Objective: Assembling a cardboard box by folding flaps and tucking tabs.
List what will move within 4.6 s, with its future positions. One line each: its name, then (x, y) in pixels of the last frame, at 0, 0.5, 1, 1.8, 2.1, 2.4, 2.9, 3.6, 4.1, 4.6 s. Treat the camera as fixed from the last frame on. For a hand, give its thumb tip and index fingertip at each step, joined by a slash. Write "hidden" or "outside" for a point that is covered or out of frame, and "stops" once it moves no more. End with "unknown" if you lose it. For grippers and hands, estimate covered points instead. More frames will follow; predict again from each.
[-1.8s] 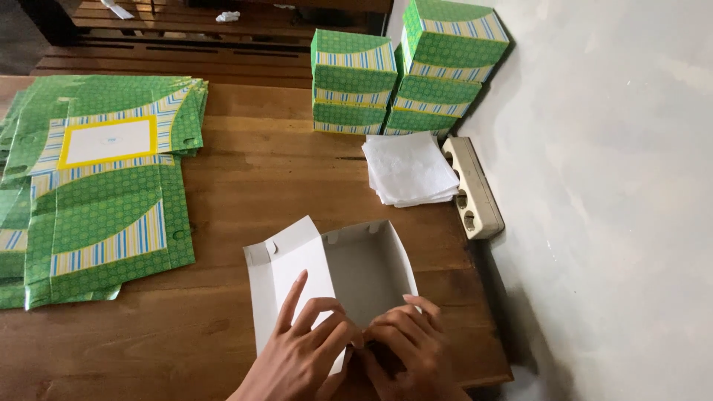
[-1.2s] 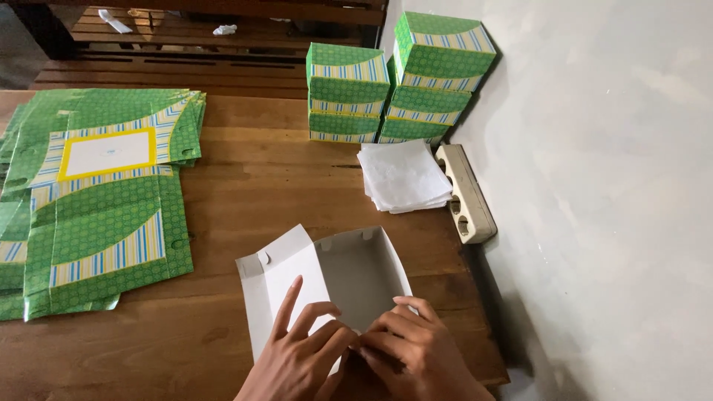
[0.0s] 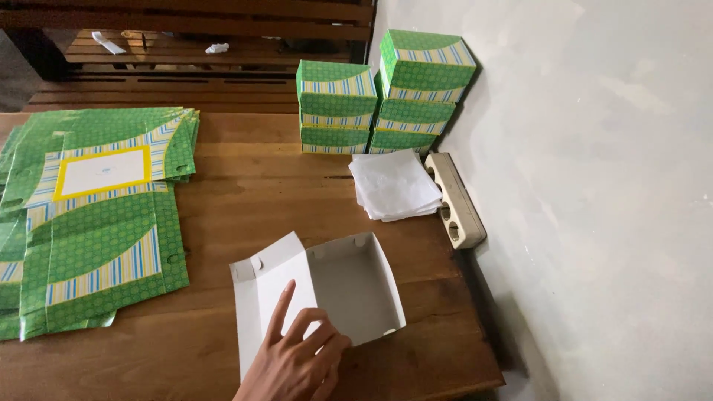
green patterned cardboard box with white interior: (320, 301) (321, 294) (311, 281) (293, 274) (297, 250) (290, 242) (280, 254) stops
left hand: (334, 347)/(340, 348) (334, 341)/(340, 344) (289, 338)/(293, 327) (245, 224)/(239, 213) (244, 226)/(240, 201) (234, 219)/(213, 181) (324, 254)/(313, 219) (320, 241)/(312, 239) (325, 243)/(326, 238) (326, 246)/(325, 244)

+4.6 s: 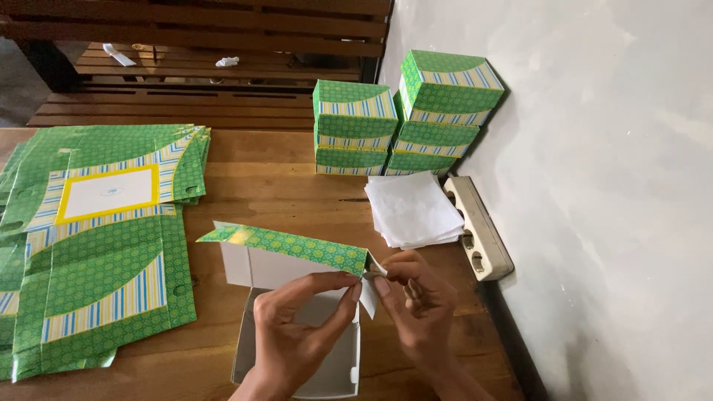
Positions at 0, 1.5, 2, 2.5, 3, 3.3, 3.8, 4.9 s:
green patterned cardboard box with white interior: (303, 299) (304, 301) (305, 300) (304, 298) (303, 296) (303, 299) (363, 298) (378, 296)
left hand: (356, 289)/(356, 287) (364, 299)/(364, 297) (362, 298)/(361, 295) (365, 293)/(361, 287) (356, 287)/(357, 283) (358, 296)/(362, 291) (300, 277)/(269, 238) (340, 299)/(337, 295)
right hand: (379, 281)/(377, 274) (387, 285)/(384, 282) (387, 287)/(383, 282) (376, 288)/(374, 284) (362, 287)/(364, 276) (362, 295)/(378, 264) (415, 240)/(418, 224) (388, 328)/(372, 323)

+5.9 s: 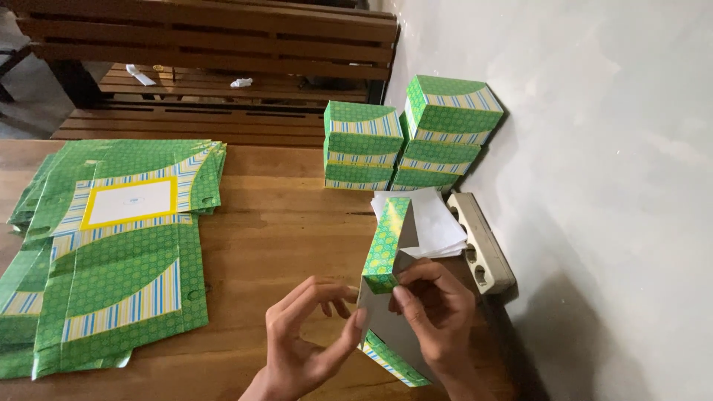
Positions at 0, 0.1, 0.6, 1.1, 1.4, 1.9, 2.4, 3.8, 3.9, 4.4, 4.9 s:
green patterned cardboard box with white interior: (392, 294) (392, 294) (390, 292) (395, 290) (396, 289) (389, 285) (344, 294) (360, 302) (362, 300) (360, 311) (360, 317)
left hand: (363, 308)/(354, 302) (360, 303)/(353, 305) (359, 300)/(356, 303) (357, 298)/(356, 303) (363, 296)/(360, 297) (340, 275)/(343, 265) (274, 242)/(271, 228) (313, 256)/(314, 247) (313, 255)/(316, 247) (307, 257)/(308, 246) (332, 276)/(322, 232)
right hand: (397, 290)/(399, 288) (394, 291)/(397, 290) (374, 304)/(380, 301) (364, 305)/(373, 306) (366, 302)/(370, 298) (392, 293)/(380, 278) (414, 275)/(411, 261) (411, 276)/(429, 244) (411, 276)/(426, 233) (396, 287)/(397, 259) (402, 264)/(404, 239)

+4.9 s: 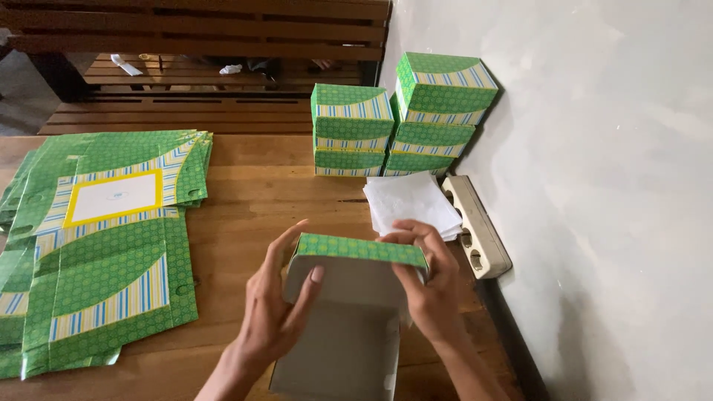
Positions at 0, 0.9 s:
green patterned cardboard box with white interior: (345, 312) (343, 327)
left hand: (316, 271)/(304, 225) (353, 314)/(355, 312)
right hand: (388, 256)/(391, 229) (361, 314)/(357, 298)

